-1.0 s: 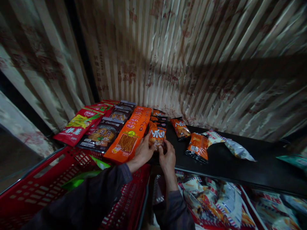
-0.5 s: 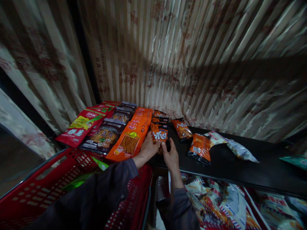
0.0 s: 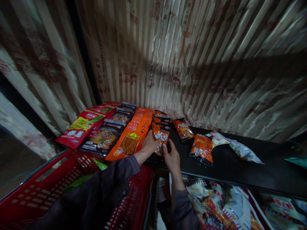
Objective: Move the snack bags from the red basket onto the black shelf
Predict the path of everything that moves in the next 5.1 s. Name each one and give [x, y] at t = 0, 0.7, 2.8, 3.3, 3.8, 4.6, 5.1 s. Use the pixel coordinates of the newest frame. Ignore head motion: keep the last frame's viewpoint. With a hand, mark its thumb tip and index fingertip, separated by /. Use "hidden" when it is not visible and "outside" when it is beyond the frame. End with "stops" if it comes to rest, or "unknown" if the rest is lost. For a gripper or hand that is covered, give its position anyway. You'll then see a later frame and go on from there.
orange snack bag with white lettering: hidden hidden hidden [113, 189] [99, 215] [106, 168] [110, 155]

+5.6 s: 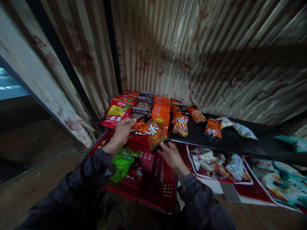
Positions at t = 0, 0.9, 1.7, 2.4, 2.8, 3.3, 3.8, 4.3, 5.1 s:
orange snack bag with white lettering: [153, 132] [148, 138] [141, 141] [143, 143] [144, 142] [149, 136] [149, 134] [148, 135] [147, 138]
left hand: [140, 118]/[135, 125] [137, 123]/[135, 123] [132, 121]/[131, 128] [133, 122]/[130, 129] [134, 122]/[132, 128] [136, 124]/[135, 127] [133, 122]/[132, 125] [134, 122]/[131, 125] [131, 126]/[128, 125]
right hand: [161, 143]/[161, 140] [156, 151]/[156, 149] [153, 153]/[153, 154] [159, 149]/[157, 152] [162, 148]/[162, 152] [167, 144]/[166, 144] [156, 152]/[156, 143] [156, 153]/[155, 146] [159, 155]/[154, 155]

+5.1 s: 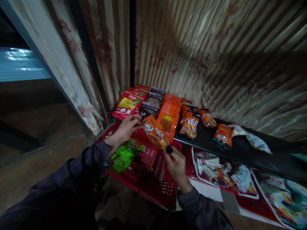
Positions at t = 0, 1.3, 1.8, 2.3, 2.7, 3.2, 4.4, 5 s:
orange snack bag with white lettering: [155, 133] [150, 136] [155, 135] [154, 133] [156, 132] [164, 130] [171, 136] [177, 140]
left hand: [141, 119]/[139, 118] [141, 120]/[138, 118] [143, 121]/[140, 120] [142, 120]/[139, 121] [143, 116]/[141, 117] [153, 122]/[148, 117] [164, 134]/[161, 134] [167, 147]/[164, 143]
right hand: [165, 151]/[161, 151] [164, 147]/[166, 146] [171, 143]/[173, 141] [165, 145]/[169, 143] [166, 144]/[171, 139] [171, 143]/[177, 138] [172, 148]/[176, 136] [184, 149]/[182, 141]

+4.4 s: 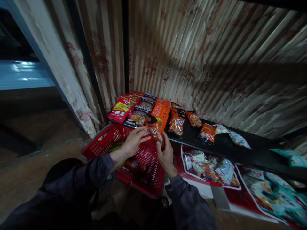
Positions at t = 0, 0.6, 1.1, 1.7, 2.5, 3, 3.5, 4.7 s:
orange snack bag with white lettering: [156, 132] [161, 135] [162, 136] [168, 141] [176, 124] stops
left hand: [149, 129]/[147, 130] [151, 140]/[150, 138] [161, 144]/[156, 137] [167, 149]/[164, 139] [173, 133]/[171, 128] [173, 134]/[169, 125] [174, 132]/[169, 123] [173, 130]/[167, 122]
right hand: [157, 143]/[161, 132] [166, 142]/[166, 137] [168, 144]/[168, 137] [171, 140]/[170, 137] [178, 127]/[178, 126] [179, 129]/[179, 126] [177, 129]/[179, 126] [177, 124]/[179, 122]

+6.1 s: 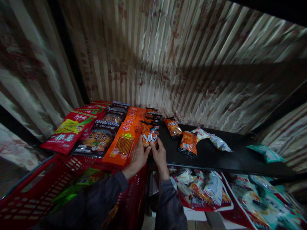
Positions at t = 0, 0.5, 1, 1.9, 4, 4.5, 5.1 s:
orange snack bag with white lettering: [150, 137] [149, 137] [150, 138] [150, 140] [150, 146] stops
orange snack bag with white lettering: [110, 216] [110, 216] [110, 216] [110, 216] [110, 216] [108, 212] [116, 208]

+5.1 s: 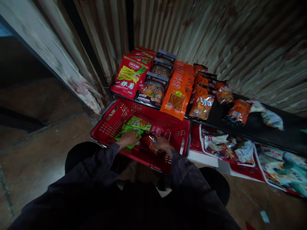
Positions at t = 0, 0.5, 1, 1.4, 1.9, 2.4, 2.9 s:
orange snack bag with white lettering: [153, 143] [156, 139] [169, 142] [177, 138] [179, 136] [177, 137] [175, 136]
left hand: [140, 137]/[139, 133] [162, 135]/[157, 129] [180, 138]/[172, 129] [183, 133]/[175, 124] [176, 148]/[172, 133] [170, 147]/[167, 135] [164, 144]/[160, 138]
right hand: [151, 144]/[153, 138] [165, 134]/[164, 134] [188, 129]/[183, 128] [200, 124]/[193, 124] [201, 124]/[194, 123] [196, 123]/[190, 122] [195, 121]/[191, 120]

